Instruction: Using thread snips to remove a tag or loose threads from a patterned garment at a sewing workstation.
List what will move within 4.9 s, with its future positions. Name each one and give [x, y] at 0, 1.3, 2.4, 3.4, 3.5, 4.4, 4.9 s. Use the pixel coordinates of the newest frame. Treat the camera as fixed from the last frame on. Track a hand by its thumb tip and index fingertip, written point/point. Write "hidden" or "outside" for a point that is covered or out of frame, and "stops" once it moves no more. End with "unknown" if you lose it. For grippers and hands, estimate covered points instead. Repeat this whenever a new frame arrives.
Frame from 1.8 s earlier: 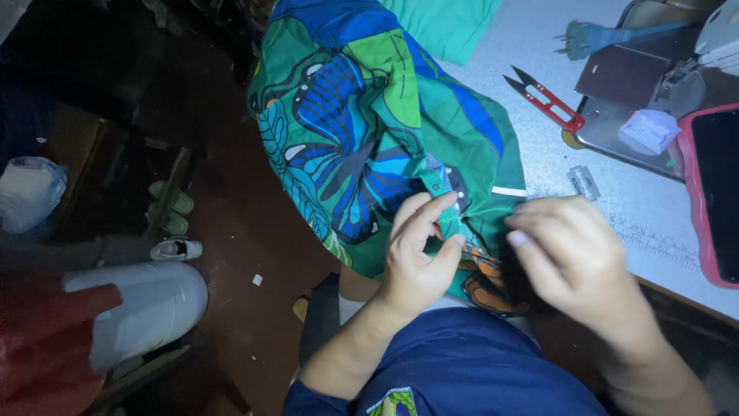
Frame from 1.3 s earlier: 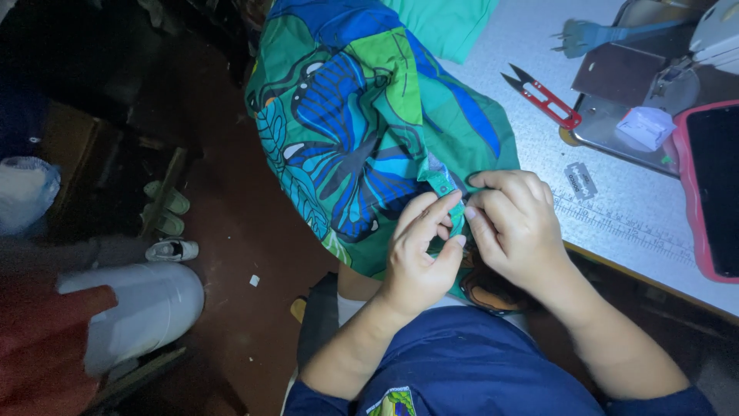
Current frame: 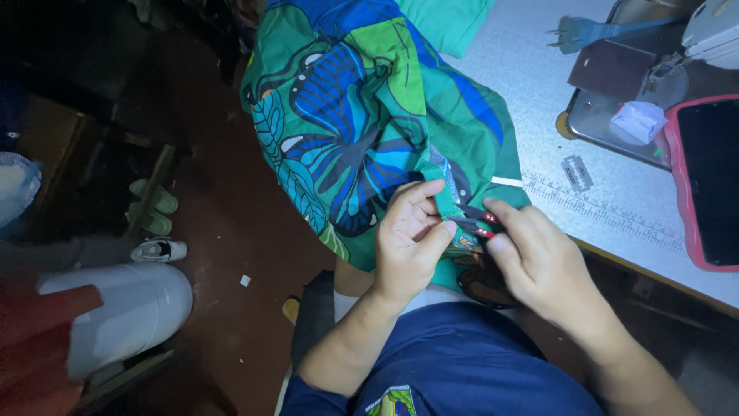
red thread snips: [486, 224] [487, 244] hidden [612, 143] stops
metal razor blade: [576, 173] [576, 173] hidden [568, 214] [567, 219] [486, 215] [477, 219]
left hand: [455, 222]/[442, 184] [452, 227]/[443, 189] [394, 252]/[339, 201] [460, 213]/[463, 189] [452, 212]/[459, 192] [451, 220]/[449, 189] [446, 217]/[447, 193]
right hand: [494, 237]/[484, 203] [495, 234]/[470, 259] [578, 157]/[599, 140] [565, 231]/[572, 225] [575, 230]/[577, 228] [488, 221]/[487, 224] [470, 227]/[481, 239]

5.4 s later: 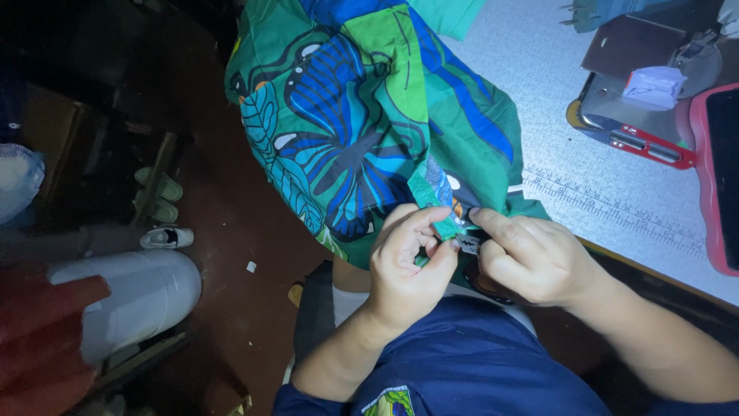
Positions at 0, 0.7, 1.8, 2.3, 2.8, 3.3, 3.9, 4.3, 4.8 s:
metal razor blade: [469, 244] [464, 242] [483, 241] [495, 223] [474, 248] [478, 252] [485, 241] stops
left hand: [450, 237]/[444, 208] [448, 240]/[442, 209] [455, 235]/[445, 212] [456, 231]/[445, 209] [448, 236]/[453, 232] [457, 243]/[455, 241] [459, 237]/[449, 230] stops
right hand: [482, 247]/[491, 250] [470, 254]/[484, 250] [484, 249]/[496, 262] [496, 230]/[504, 243] [478, 251]/[488, 256] [484, 251]/[490, 257] [480, 245]/[487, 255] [478, 241]/[485, 256] [476, 238]/[485, 255]

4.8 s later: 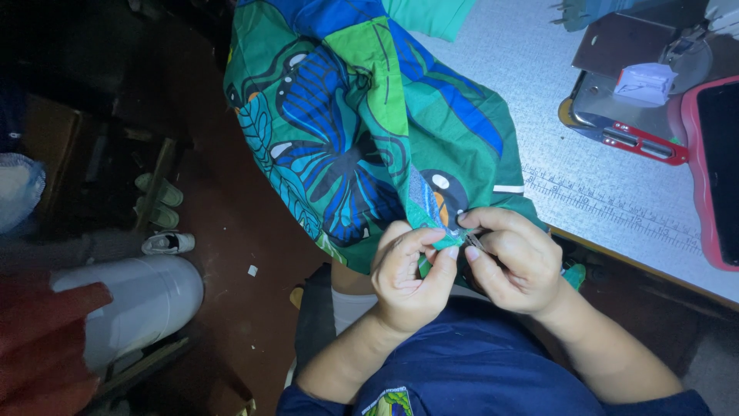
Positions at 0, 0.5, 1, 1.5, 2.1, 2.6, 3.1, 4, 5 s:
green butterfly-print garment: [378, 142] [377, 142] [377, 142] [376, 141] [376, 141] [375, 145] [378, 152] [370, 164] [377, 152]
metal razor blade: [473, 240] [472, 239] [472, 235] [468, 226] [475, 224] [559, 176] [563, 168] stops
left hand: [449, 241]/[440, 230] [448, 241]/[439, 231] [443, 241]/[432, 225] [444, 240]/[431, 222] [438, 230]/[429, 209] [445, 215]/[445, 173] [437, 208]/[408, 146] [386, 220]/[348, 177] [439, 47]/outside
right hand: [467, 242]/[476, 258] [466, 240]/[475, 259] [465, 236]/[477, 253] [464, 228]/[478, 246] [473, 235]/[482, 251] [565, 192]/[580, 202] [588, 179]/[617, 143] [470, 226]/[458, 193] [482, 291]/[486, 236]

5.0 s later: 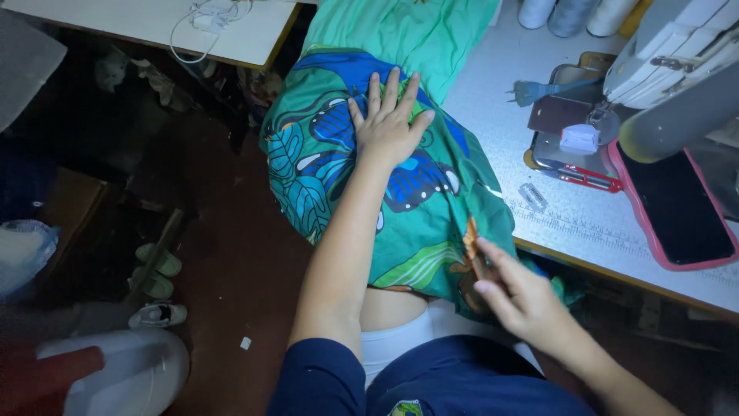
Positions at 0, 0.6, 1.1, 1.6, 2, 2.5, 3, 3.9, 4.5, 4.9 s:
green butterfly-print garment: [390, 179] [386, 180] [393, 195] [402, 193] [387, 193] [384, 183] [380, 178] [379, 174] [378, 168] [378, 167]
metal razor blade: [532, 196] [532, 196] [532, 196] [532, 196] [532, 196] [524, 212] [537, 218] [446, 140] [431, 159] [426, 169]
left hand: [432, 108]/[416, 73] [449, 218]/[438, 194] [407, 127]/[397, 119] [399, 117]/[394, 126] [397, 146]/[390, 147] [399, 189]/[404, 178] [411, 195]/[408, 171] [411, 200]/[404, 158] [412, 197]/[413, 193] [417, 194]/[414, 187]
right hand: [482, 287]/[480, 241] [444, 307]/[426, 285] [550, 277]/[543, 269] [584, 266]/[587, 250] [536, 297]/[522, 274] [521, 240]/[527, 225] [550, 223]/[549, 228] [447, 163]/[433, 169] [428, 183]/[428, 179] [427, 193]/[426, 190]

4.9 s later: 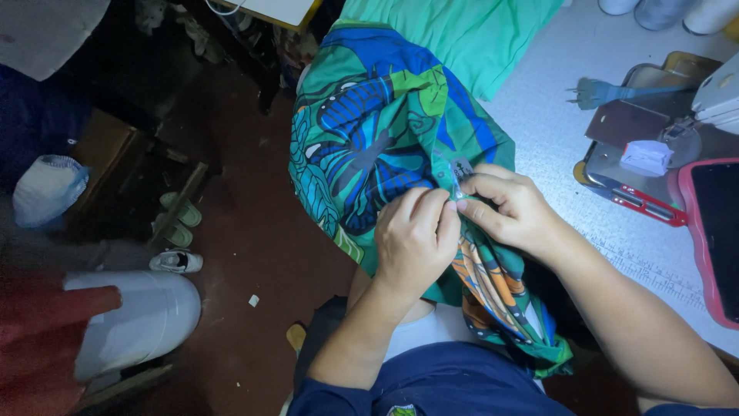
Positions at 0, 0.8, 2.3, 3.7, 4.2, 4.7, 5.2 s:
left hand: [450, 201]/[447, 193] [450, 205]/[447, 201] [444, 210]/[444, 211] [444, 209]/[450, 204] [452, 212]/[449, 210] [444, 212]/[446, 215] [451, 211]/[456, 198]
right hand: [460, 200]/[459, 197] [459, 201]/[461, 202] [462, 203]/[467, 205] [462, 205]/[472, 209] [461, 205]/[474, 210] [459, 210]/[468, 213] [466, 197]/[473, 199]

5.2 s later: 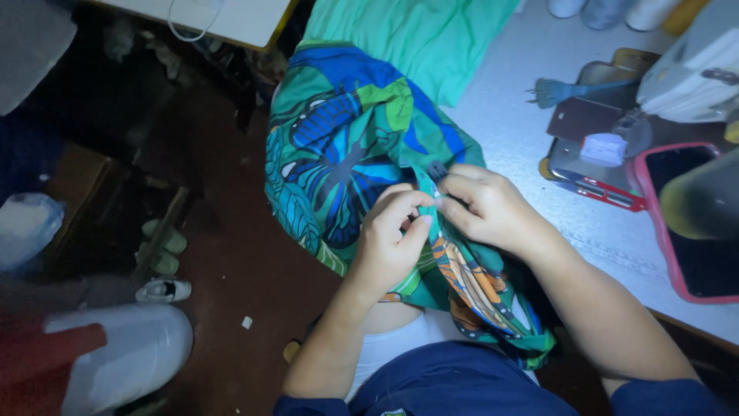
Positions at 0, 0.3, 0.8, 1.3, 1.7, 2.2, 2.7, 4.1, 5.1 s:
red thread snips: [595, 188] [595, 188] [580, 200] [564, 212] [550, 223] [466, 268] [471, 262] [461, 269] [467, 275]
metal razor blade: [438, 172] [507, 140] [497, 187] stops
left hand: [425, 215]/[428, 202] [433, 207]/[432, 181] [426, 206]/[426, 172] [426, 220]/[431, 194] [435, 226]/[429, 206] [439, 229]/[430, 215] [444, 231]/[442, 221] [436, 233]/[429, 227] [445, 240]/[428, 228]
right hand: [440, 200]/[446, 201] [518, 166]/[509, 163] [553, 185]/[554, 175] [560, 196]/[574, 174] [565, 203]/[556, 214] [472, 236]/[460, 282] [478, 229]/[465, 268] [469, 238]/[445, 274] [472, 244]/[454, 286]

